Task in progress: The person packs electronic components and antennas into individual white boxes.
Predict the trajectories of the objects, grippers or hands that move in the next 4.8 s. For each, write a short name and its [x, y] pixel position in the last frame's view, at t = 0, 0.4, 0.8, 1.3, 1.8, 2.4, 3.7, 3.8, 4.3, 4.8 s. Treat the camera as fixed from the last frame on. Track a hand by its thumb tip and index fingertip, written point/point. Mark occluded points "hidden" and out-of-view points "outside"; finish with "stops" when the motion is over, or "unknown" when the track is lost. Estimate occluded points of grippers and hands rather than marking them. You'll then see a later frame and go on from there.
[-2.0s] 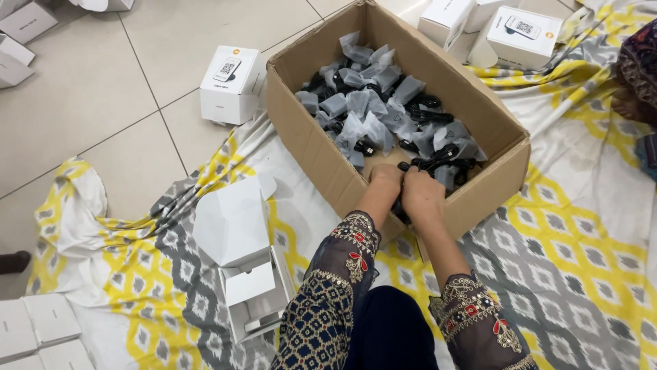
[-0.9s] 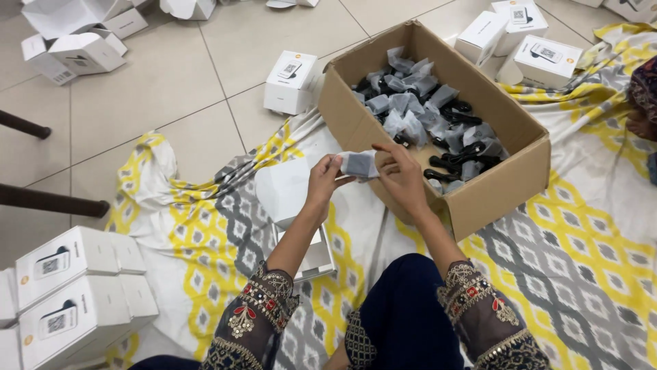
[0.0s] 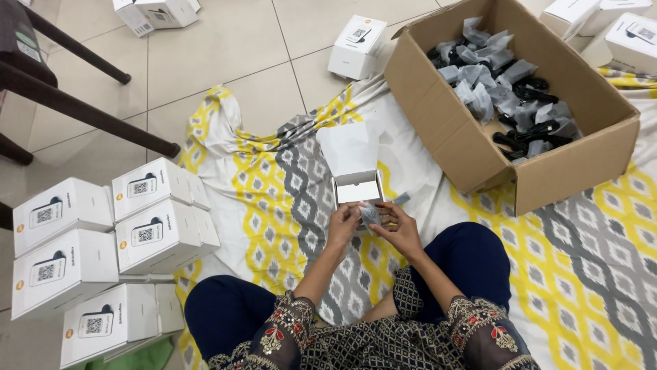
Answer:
coiled black cable: hidden hidden hidden hidden hidden [541, 79] [375, 211] [375, 212] [364, 218] [364, 218]
left hand: [359, 208]/[364, 206] [353, 224]/[357, 216] [353, 229]/[358, 216] [463, 125]/[472, 112] [500, 139]/[501, 140] [492, 111]/[497, 104] [365, 218]/[361, 208] [364, 219]/[360, 214] [334, 179]/[333, 175] [317, 173]/[331, 171]
right hand: [371, 226]/[376, 203] [374, 224]/[373, 206] [374, 224]/[373, 209] [485, 110]/[485, 100] [533, 116]/[530, 112] [536, 88]/[539, 86] [385, 220]/[384, 198] [385, 220]/[384, 199] [395, 184]/[396, 174] [401, 154]/[381, 158]

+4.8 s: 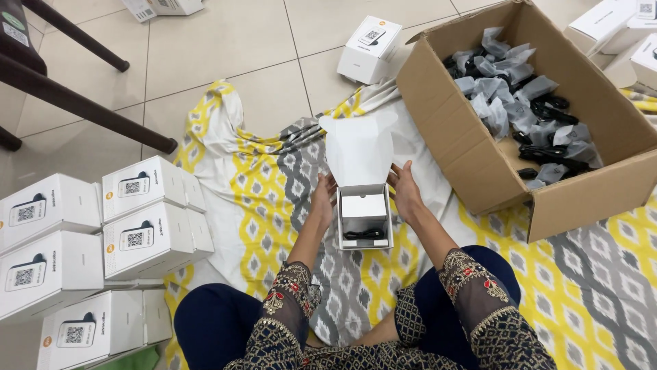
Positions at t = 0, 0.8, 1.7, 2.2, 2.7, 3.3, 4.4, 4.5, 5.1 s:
white product box: [363, 214] [373, 208] [374, 208] [379, 214] [375, 218] [379, 214] [375, 188] [374, 185] [373, 179]
left hand: [320, 174]/[335, 172] [344, 198]/[345, 186] [343, 199]/[345, 187] [348, 185]/[359, 183] [353, 220]/[343, 207] [358, 215]/[348, 207] [346, 181]/[347, 177] [345, 179]/[344, 173] [345, 178]/[341, 167]
right hand: [409, 161]/[387, 163] [404, 187]/[400, 180] [402, 186]/[396, 176] [403, 199]/[398, 180] [417, 212]/[410, 206] [392, 228]/[408, 206] [405, 179]/[402, 167] [401, 174]/[400, 165] [395, 174]/[399, 180]

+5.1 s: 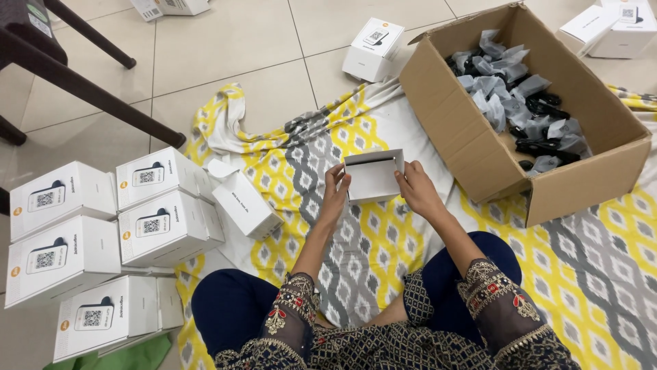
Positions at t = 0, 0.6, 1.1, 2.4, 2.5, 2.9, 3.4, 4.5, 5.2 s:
white product box: [374, 176] [374, 175] [373, 176] [374, 183] [370, 179] [283, 207] [163, 278] [160, 291] [198, 295]
left hand: [347, 175]/[341, 165] [351, 177]/[344, 157] [351, 178]/[343, 158] [340, 166]/[349, 168] [341, 173]/[343, 170] [265, 212]/[265, 204] [165, 302]/[128, 328] [180, 317]/[166, 313] [199, 317]/[181, 331]
right hand: [396, 171]/[398, 177] [397, 183]/[396, 169] [399, 174]/[398, 168] [400, 159]/[386, 162] [399, 156]/[388, 160] [315, 201]/[299, 174] [188, 283]/[174, 223] [176, 288]/[148, 241] [219, 241]/[164, 258]

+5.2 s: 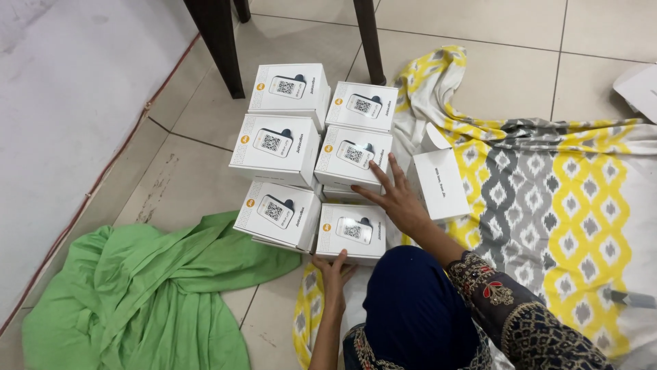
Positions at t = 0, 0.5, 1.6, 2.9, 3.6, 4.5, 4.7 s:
white product box: [351, 232] [352, 211] [342, 216] [344, 197] [346, 186] stops
white product box: [440, 184] [440, 184] [440, 184] [440, 184] [521, 200] [577, 264] [586, 268]
left hand: [345, 251]/[317, 248] [343, 227]/[323, 225] [237, 210]/[274, 188] [318, 198]/[331, 191] [499, 212]/[472, 198] [512, 257]/[517, 237] [511, 268]/[525, 245]
right hand: [394, 198]/[351, 187] [402, 182]/[356, 169] [329, 253]/[318, 185] [343, 225]/[331, 197] [508, 246]/[545, 208] [522, 280]/[576, 256] [535, 266]/[561, 235]

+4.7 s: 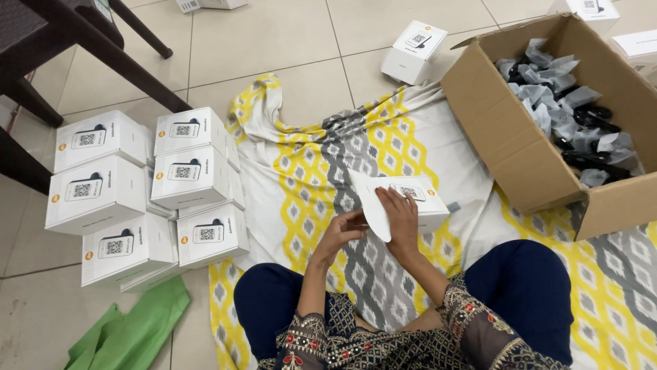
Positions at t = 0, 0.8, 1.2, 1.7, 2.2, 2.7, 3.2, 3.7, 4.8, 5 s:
white product box: [404, 205] [385, 223] [384, 226] [379, 222] [382, 220] [382, 220] [380, 215] [387, 209] stops
plastic-wrapped adapter: [453, 208] [453, 208] [453, 208] [453, 208] [453, 208] [453, 208] [453, 208] [453, 208] [461, 221] [457, 219]
left hand: [364, 233]/[368, 209] [377, 233]/[354, 199] [363, 231]/[358, 202] [357, 234]/[347, 202] [360, 239]/[351, 210] [361, 238]/[350, 211] [362, 233]/[348, 209] [436, 233]/[436, 214] [434, 234]/[434, 211] [442, 232]/[429, 211]
right hand: [380, 222]/[378, 189] [416, 154]/[417, 153] [449, 131]/[447, 142] [392, 210]/[398, 190] [402, 225]/[398, 191] [393, 207]/[382, 196] [401, 219]/[410, 191] [460, 221]/[478, 200] [447, 232]/[454, 207] [445, 231]/[457, 206]

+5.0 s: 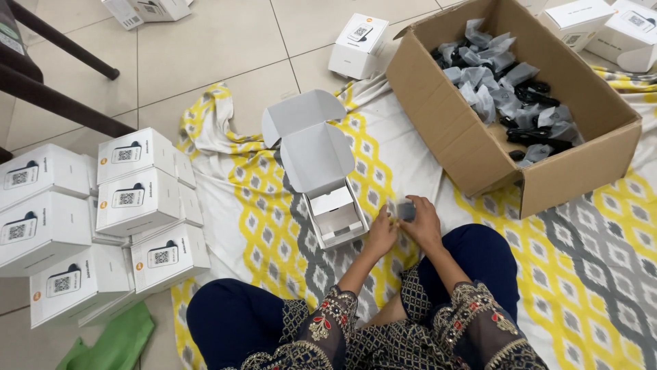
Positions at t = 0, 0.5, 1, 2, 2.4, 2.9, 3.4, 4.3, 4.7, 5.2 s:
plastic-wrapped adapter: [403, 211] [357, 212] [336, 222] [331, 223] [331, 226] stops
coiled black cable: hidden hidden hidden hidden hidden hidden hidden [521, 132] [510, 111] [419, 179]
left hand: [398, 223]/[384, 204] [352, 222]/[353, 209] [329, 218]/[336, 215] [322, 228]/[321, 218] [321, 228]/[320, 220] [321, 227]/[321, 220] [358, 202]/[361, 191] [500, 140]/[498, 136] [508, 136]/[503, 122] [420, 194]/[416, 178]
right hand: [399, 222]/[407, 197] [365, 217]/[363, 205] [338, 235]/[335, 222] [333, 230]/[332, 212] [331, 236]/[332, 224] [330, 236]/[335, 221] [367, 206]/[369, 195] [515, 154]/[513, 149] [513, 129]/[509, 126] [430, 185]/[430, 178]

